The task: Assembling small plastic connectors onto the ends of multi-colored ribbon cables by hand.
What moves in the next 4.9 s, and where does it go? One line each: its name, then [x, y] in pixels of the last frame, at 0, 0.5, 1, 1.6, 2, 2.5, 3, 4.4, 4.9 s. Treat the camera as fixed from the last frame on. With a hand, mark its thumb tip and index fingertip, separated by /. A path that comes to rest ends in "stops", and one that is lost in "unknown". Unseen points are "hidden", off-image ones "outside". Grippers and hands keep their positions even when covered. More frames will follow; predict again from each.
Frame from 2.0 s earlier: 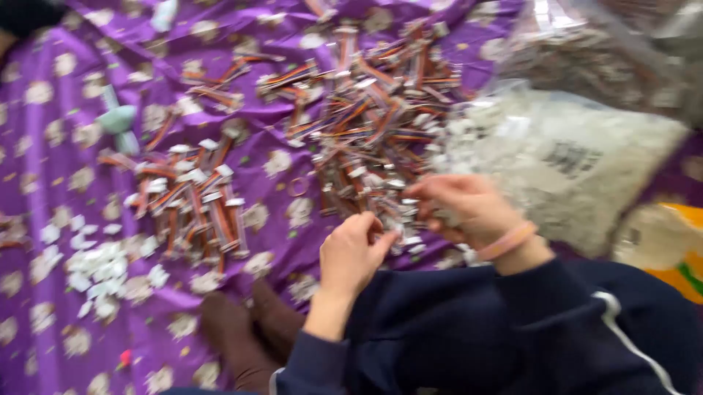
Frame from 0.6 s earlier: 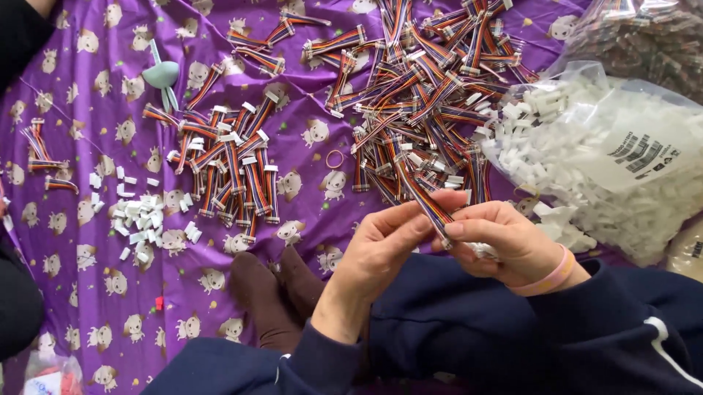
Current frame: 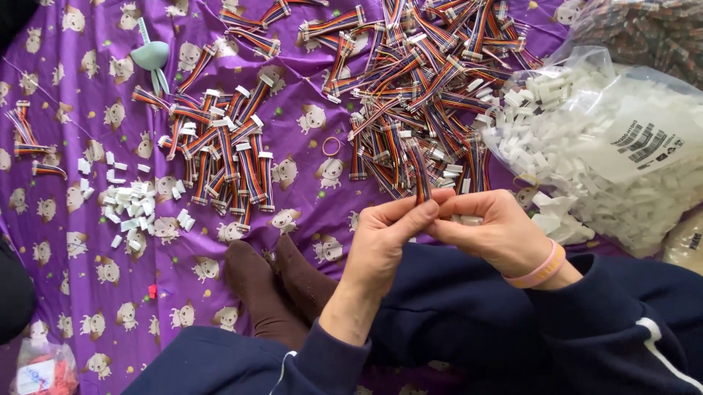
multi-colored ribbon cable: [421, 181] [415, 208] [442, 258] [428, 216] [419, 242] [418, 247] [417, 245] [407, 232] [412, 237]
handful of white plastic connectors: [467, 221] [462, 235] [486, 231] [477, 223] [464, 236] [479, 251] [476, 237] [459, 226] [472, 234]
white plastic connector: hidden hidden hidden hidden [433, 223] [435, 238] [435, 230] [420, 228] [426, 228]
left hand: [432, 204]/[440, 190] [424, 197]/[434, 193] [452, 236]/[470, 237] [429, 225]/[441, 223] [427, 243]/[434, 246] [434, 254]/[442, 255] [419, 257]/[424, 259] [410, 242]/[411, 253] [411, 231]/[412, 255]
right hand: [433, 228]/[430, 224] [430, 252]/[431, 252] [457, 209]/[443, 218] [478, 203]/[428, 188] [450, 218]/[434, 207] [444, 229]/[428, 230] [445, 234]/[432, 229] [425, 234]/[425, 227] [434, 230]/[429, 222]

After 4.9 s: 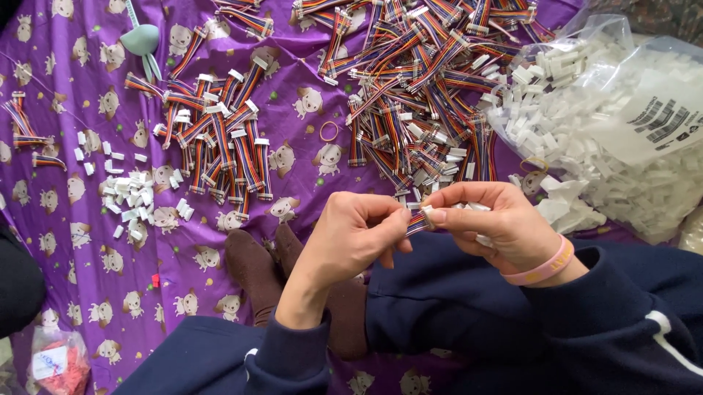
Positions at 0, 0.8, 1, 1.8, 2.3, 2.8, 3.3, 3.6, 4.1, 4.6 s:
multi-colored ribbon cable: [411, 224] [416, 213] [411, 216] [409, 208] [341, 179] hidden hidden hidden hidden hidden
multi-colored ribbon cable: hidden hidden hidden hidden hidden [363, 175] [407, 181] [414, 187] [413, 232] [408, 238]
handful of white plastic connectors: [477, 219] [472, 206] [465, 209] [469, 207] [486, 229] [468, 227] [463, 221] [460, 217] [455, 211] [471, 226]
white plastic connector: [427, 213] [432, 206] [425, 210] [428, 202] [354, 183] hidden hidden hidden hidden hidden
left hand: [408, 217]/[409, 243] [404, 225]/[415, 231] [412, 225]/[417, 240] [412, 216]/[408, 217] [338, 195]/[347, 196] [348, 189]/[344, 194] [408, 222]/[401, 191] [431, 214]/[434, 203] [423, 215]/[439, 210] [431, 212]/[437, 220]
right hand: [435, 216]/[431, 207] [438, 212]/[436, 205] [430, 217]/[429, 210] [432, 208]/[429, 198] [459, 190]/[442, 184] [446, 192]/[429, 197] [413, 224]/[408, 226] [419, 236]/[419, 242] [458, 190]/[439, 198] [440, 191]/[431, 200]

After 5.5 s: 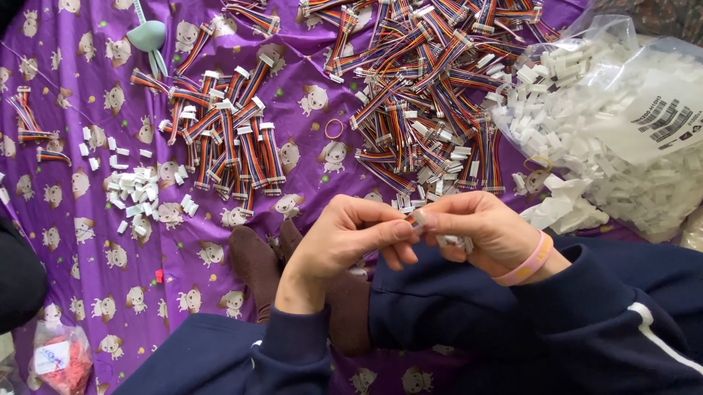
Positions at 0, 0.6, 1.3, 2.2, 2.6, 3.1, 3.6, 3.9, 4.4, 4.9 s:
multi-colored ribbon cable: [398, 227] [391, 244] [393, 238] [403, 222] [404, 229] [408, 220] [411, 213] [411, 217] [308, 192] [308, 192]
handful of white plastic connectors: [454, 240] [472, 233] [468, 228] [462, 218] [471, 223] [465, 215] [464, 216] [466, 215] [465, 228] [461, 236]
white plastic connector: [420, 218] [423, 224] [420, 224] [418, 216] [423, 215] [424, 215] [425, 214] [424, 211] [374, 189] [324, 168]
left hand: [406, 229]/[415, 233] [405, 240]/[410, 248] [404, 243]/[409, 250] [409, 233]/[414, 240] [403, 214]/[411, 226] [404, 222]/[414, 226] [413, 224]/[416, 239] [409, 216]/[416, 239] [348, 135]/[333, 120] [384, 166]/[393, 159]
right hand: [431, 220]/[421, 221] [438, 229]/[423, 222] [435, 231]/[425, 221] [429, 225]/[424, 213] [432, 219]/[427, 207] [430, 222]/[426, 212] [428, 221]/[425, 213] [430, 216]/[426, 208] [448, 183]/[426, 203] [436, 190]/[417, 198]

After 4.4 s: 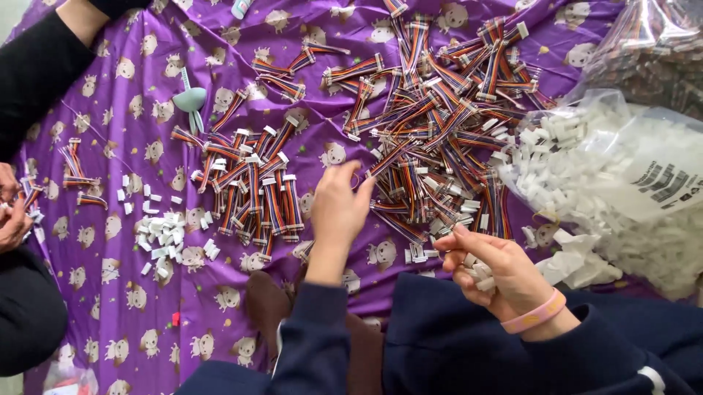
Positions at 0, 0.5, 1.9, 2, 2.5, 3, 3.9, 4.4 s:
multi-colored ribbon cable: hidden [414, 197] [445, 208] [442, 220] [423, 247] [445, 286] [447, 246] [430, 240]
handful of white plastic connectors: [479, 272] [475, 279] hidden hidden [473, 278] [498, 273] [483, 258] [475, 251]
white plastic connector: [395, 233] [351, 212] stops
left hand: [370, 180]/[356, 166] [404, 212]/[412, 206] [456, 242]/[466, 229] [450, 238]/[462, 232] [415, 215]/[433, 216] [465, 260]/[470, 269] [461, 257]/[467, 262] [438, 246]/[448, 247]
right hand: [463, 228]/[441, 246] [451, 235]/[433, 240] [455, 248]/[458, 263] [455, 257]/[455, 268] [438, 287]/[445, 298] [461, 239]/[452, 251] [458, 228]/[458, 233] [476, 225]/[451, 214]

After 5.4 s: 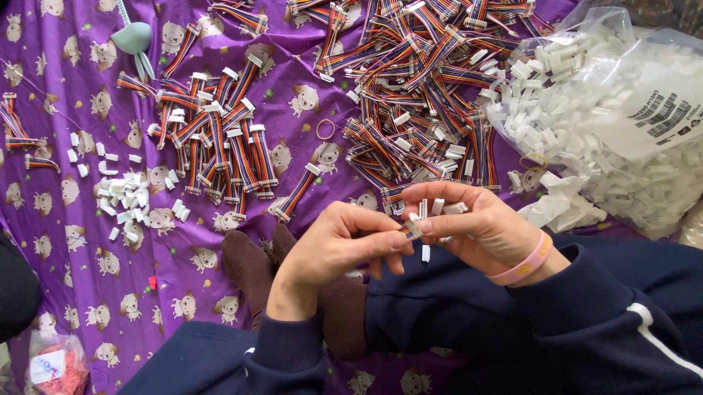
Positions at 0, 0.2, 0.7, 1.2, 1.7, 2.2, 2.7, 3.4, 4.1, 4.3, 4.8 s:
handful of white plastic connectors: [446, 210] [444, 220] [457, 239] [464, 234] [463, 234] [467, 231] [457, 217] [454, 218] [460, 217] stops
left hand: [402, 243]/[408, 250] [406, 246]/[415, 250] [399, 251]/[407, 258] [394, 248]/[402, 255] [395, 242]/[402, 253] [394, 243]/[403, 252] [394, 242]/[400, 251] [394, 233]/[402, 249] [390, 229]/[398, 236] [399, 231]/[401, 235] [395, 215]/[406, 226]
right hand: [422, 228]/[408, 195] [420, 232]/[410, 213] [426, 228]/[412, 217] [430, 234]/[416, 220] [428, 232]/[414, 216] [428, 229]/[415, 216] [424, 231]/[418, 219] [417, 226]/[415, 213] stops

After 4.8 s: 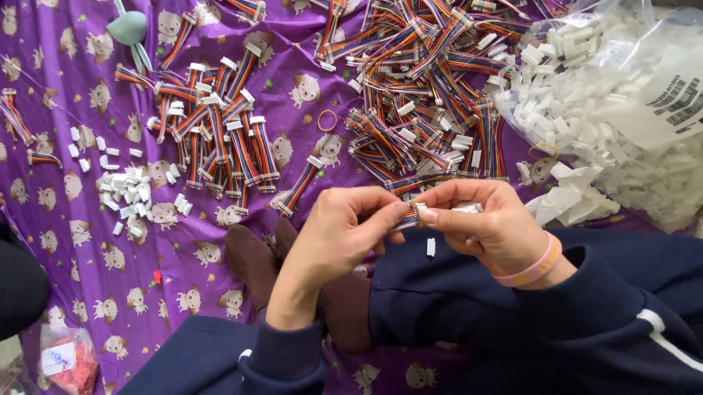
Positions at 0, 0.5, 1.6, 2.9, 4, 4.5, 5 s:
multi-colored ribbon cable: [403, 222] [405, 219] [405, 211] [275, 182] stops
multi-colored ribbon cable: hidden hidden hidden hidden [400, 180] [407, 177] [391, 203]
handful of white plastic connectors: [467, 210] [462, 212] [459, 213] hidden [449, 229] [436, 247] [435, 256]
white plastic connector: [422, 211] [420, 211] [418, 210] [293, 165] stops
left hand: [398, 211]/[409, 222] [401, 215]/[406, 229] [405, 210]/[409, 217] [356, 209]/[346, 193] [406, 206]/[408, 195] [416, 196]/[431, 194] [384, 176]/[406, 173]
right hand: [428, 218]/[425, 208] [420, 219]/[419, 208] [420, 218]/[420, 206] [425, 260]/[444, 254] [420, 194]/[426, 231] [411, 226]/[430, 257] [395, 244]/[426, 272]

